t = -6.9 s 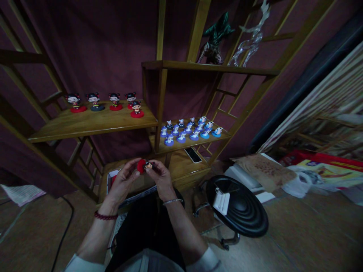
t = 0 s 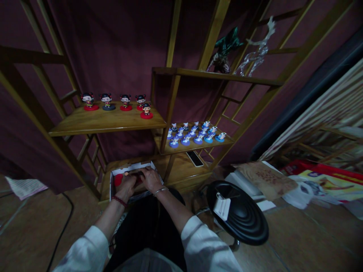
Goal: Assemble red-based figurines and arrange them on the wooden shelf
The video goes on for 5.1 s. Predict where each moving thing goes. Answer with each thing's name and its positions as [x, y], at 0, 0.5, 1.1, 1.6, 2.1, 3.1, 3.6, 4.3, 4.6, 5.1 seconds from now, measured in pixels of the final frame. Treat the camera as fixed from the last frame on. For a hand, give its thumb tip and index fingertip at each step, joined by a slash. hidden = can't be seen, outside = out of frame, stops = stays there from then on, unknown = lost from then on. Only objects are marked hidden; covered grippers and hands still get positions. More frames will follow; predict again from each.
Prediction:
black-haired figurine with red base: hidden hidden [140, 167] [142, 168] [143, 166] [148, 156] [146, 146] [139, 133] [137, 127] [135, 112]
right hand: [142, 176]/[137, 173] [140, 173]/[139, 166] [141, 171]/[143, 160] [140, 173]/[142, 162] [141, 172]/[143, 160] [146, 164]/[150, 149] [143, 156]/[149, 140] [136, 143]/[143, 128] [134, 137]/[141, 121] [132, 122]/[135, 108]

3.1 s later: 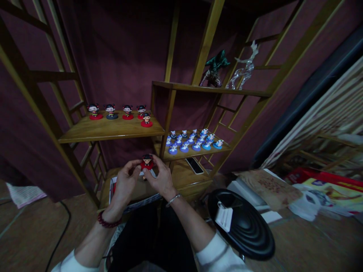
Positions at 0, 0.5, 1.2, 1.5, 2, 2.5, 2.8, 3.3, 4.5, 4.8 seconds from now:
black-haired figurine with red base: [147, 162] [145, 153] [139, 140] [138, 135] [137, 122] [134, 117] [132, 118] [128, 120] [127, 119] [123, 119]
left hand: [142, 166]/[142, 162] [138, 159]/[139, 155] [132, 148]/[135, 144] [131, 143]/[133, 139] [130, 130]/[133, 126] [127, 123]/[132, 121] [125, 122]/[130, 121] [123, 122]/[126, 123] [133, 124]/[127, 112] [129, 123]/[124, 115]
right hand: [145, 169]/[149, 156] [143, 162]/[148, 147] [136, 149]/[143, 136] [135, 144]/[141, 130] [134, 130]/[136, 118] [131, 124]/[134, 114] [128, 125]/[133, 114] [124, 126]/[128, 112] [149, 121]/[145, 120] [150, 121]/[145, 119]

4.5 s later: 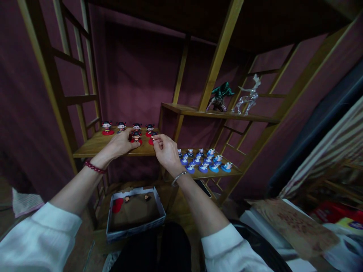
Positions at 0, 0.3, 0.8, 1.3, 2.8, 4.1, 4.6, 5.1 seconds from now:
left hand: [141, 142]/[137, 131] [138, 142]/[133, 133] [145, 142]/[139, 133] [126, 135]/[132, 135] [126, 138]/[134, 137] [127, 139]/[134, 140] [131, 139]/[134, 140] [126, 138]/[130, 141]
right hand: [157, 141]/[153, 140] [157, 141]/[153, 140] [158, 141]/[154, 140] [157, 141]/[154, 140] [156, 133]/[154, 128] [149, 137]/[147, 126] [148, 136]/[148, 127] [141, 127]/[138, 120]

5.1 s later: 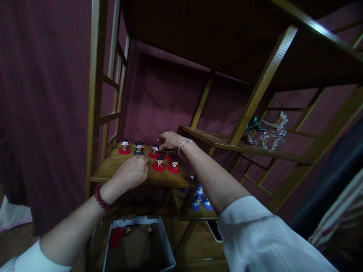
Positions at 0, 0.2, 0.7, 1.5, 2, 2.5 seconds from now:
right hand: [160, 150]/[157, 142] [156, 153]/[153, 145] [155, 154]/[152, 146] [162, 149]/[158, 140] [167, 158]/[164, 149] [168, 157]/[166, 150]

